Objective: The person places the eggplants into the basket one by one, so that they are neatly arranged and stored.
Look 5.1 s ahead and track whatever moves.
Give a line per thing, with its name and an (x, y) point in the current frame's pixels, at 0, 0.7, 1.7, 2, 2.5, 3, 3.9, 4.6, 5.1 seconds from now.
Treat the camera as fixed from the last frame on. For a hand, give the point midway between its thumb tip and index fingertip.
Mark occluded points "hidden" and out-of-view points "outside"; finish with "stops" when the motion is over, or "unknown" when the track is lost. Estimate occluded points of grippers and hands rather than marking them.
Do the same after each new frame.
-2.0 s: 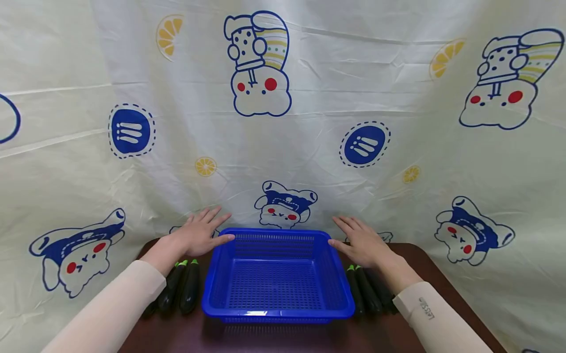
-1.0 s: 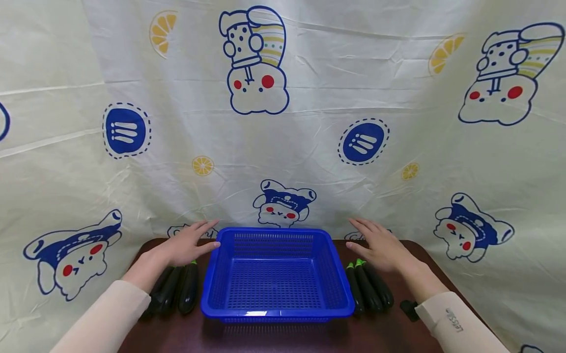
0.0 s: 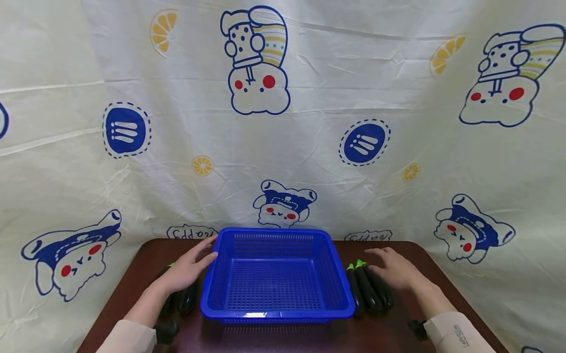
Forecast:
dark purple eggplant: (380, 287) (380, 287) (374, 283) (376, 283) (378, 282) (381, 283) (386, 279) (369, 264) (360, 257)
left hand: (228, 242) (226, 248) (228, 256) stops
right hand: (374, 258) (379, 269) (376, 274) (377, 273) (380, 273) (384, 275) (388, 272) (369, 259) (358, 252)

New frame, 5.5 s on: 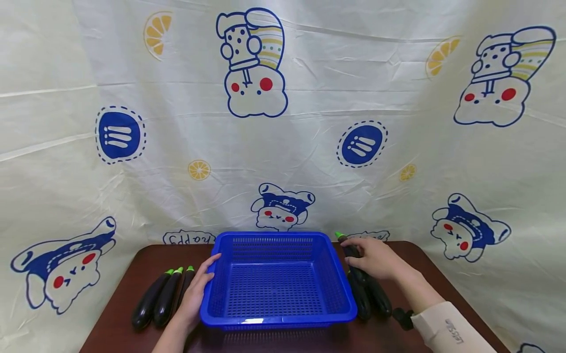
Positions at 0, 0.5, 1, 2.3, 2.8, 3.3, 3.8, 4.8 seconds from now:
dark purple eggplant: (353, 257) (339, 258) (323, 264) (312, 283) (312, 287) stops
right hand: (351, 251) (337, 250) (321, 257) (312, 279) (313, 282) (312, 282) (313, 278) (331, 253)

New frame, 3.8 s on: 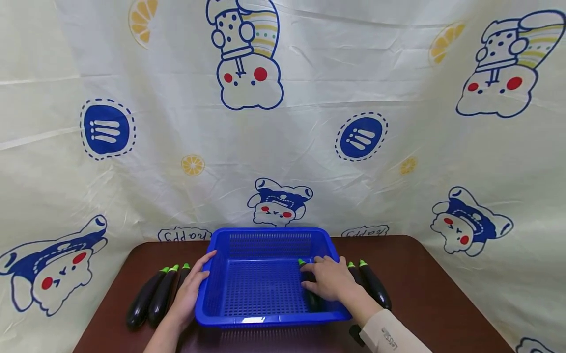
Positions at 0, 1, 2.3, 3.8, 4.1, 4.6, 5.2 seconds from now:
right hand: (311, 275) (329, 249) (355, 261) (351, 276) (350, 276) (353, 271) (355, 258)

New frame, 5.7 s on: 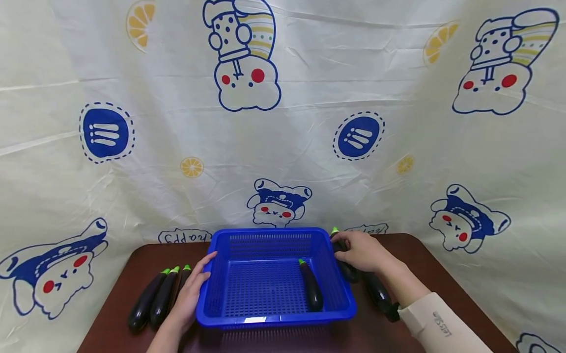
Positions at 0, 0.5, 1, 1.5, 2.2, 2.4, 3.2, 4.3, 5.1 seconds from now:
dark purple eggplant: (345, 256) (322, 260) (306, 269) (299, 275) (297, 281) (297, 282) (298, 285) stops
right hand: (341, 248) (320, 255) (306, 265) (300, 271) (299, 276) (299, 277) (300, 277) (303, 275) (309, 265)

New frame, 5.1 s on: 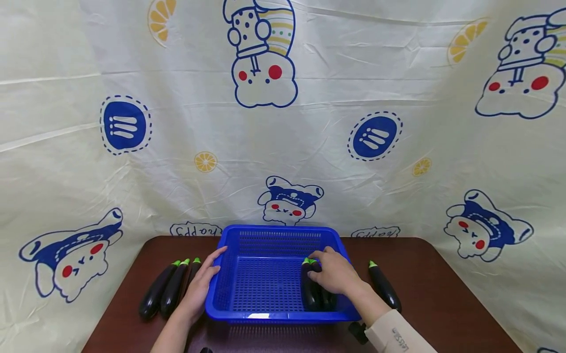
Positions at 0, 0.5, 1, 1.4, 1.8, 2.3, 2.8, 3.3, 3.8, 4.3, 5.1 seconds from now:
right hand: (318, 265) (327, 259) (339, 254) (353, 251) (363, 252) (374, 258) (380, 268) (380, 272) (378, 275) (378, 274) (375, 266)

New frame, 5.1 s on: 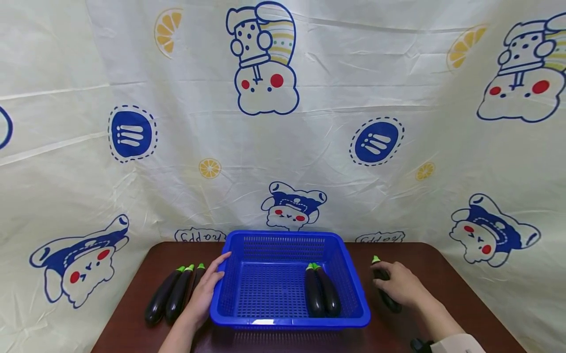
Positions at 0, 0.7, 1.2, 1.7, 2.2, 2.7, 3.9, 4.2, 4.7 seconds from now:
dark purple eggplant: (386, 284) (378, 272) (360, 271) (337, 270) (314, 275) (301, 280) (297, 288) stops
right hand: (380, 271) (370, 260) (354, 259) (333, 262) (313, 269) (301, 275) (297, 286) stops

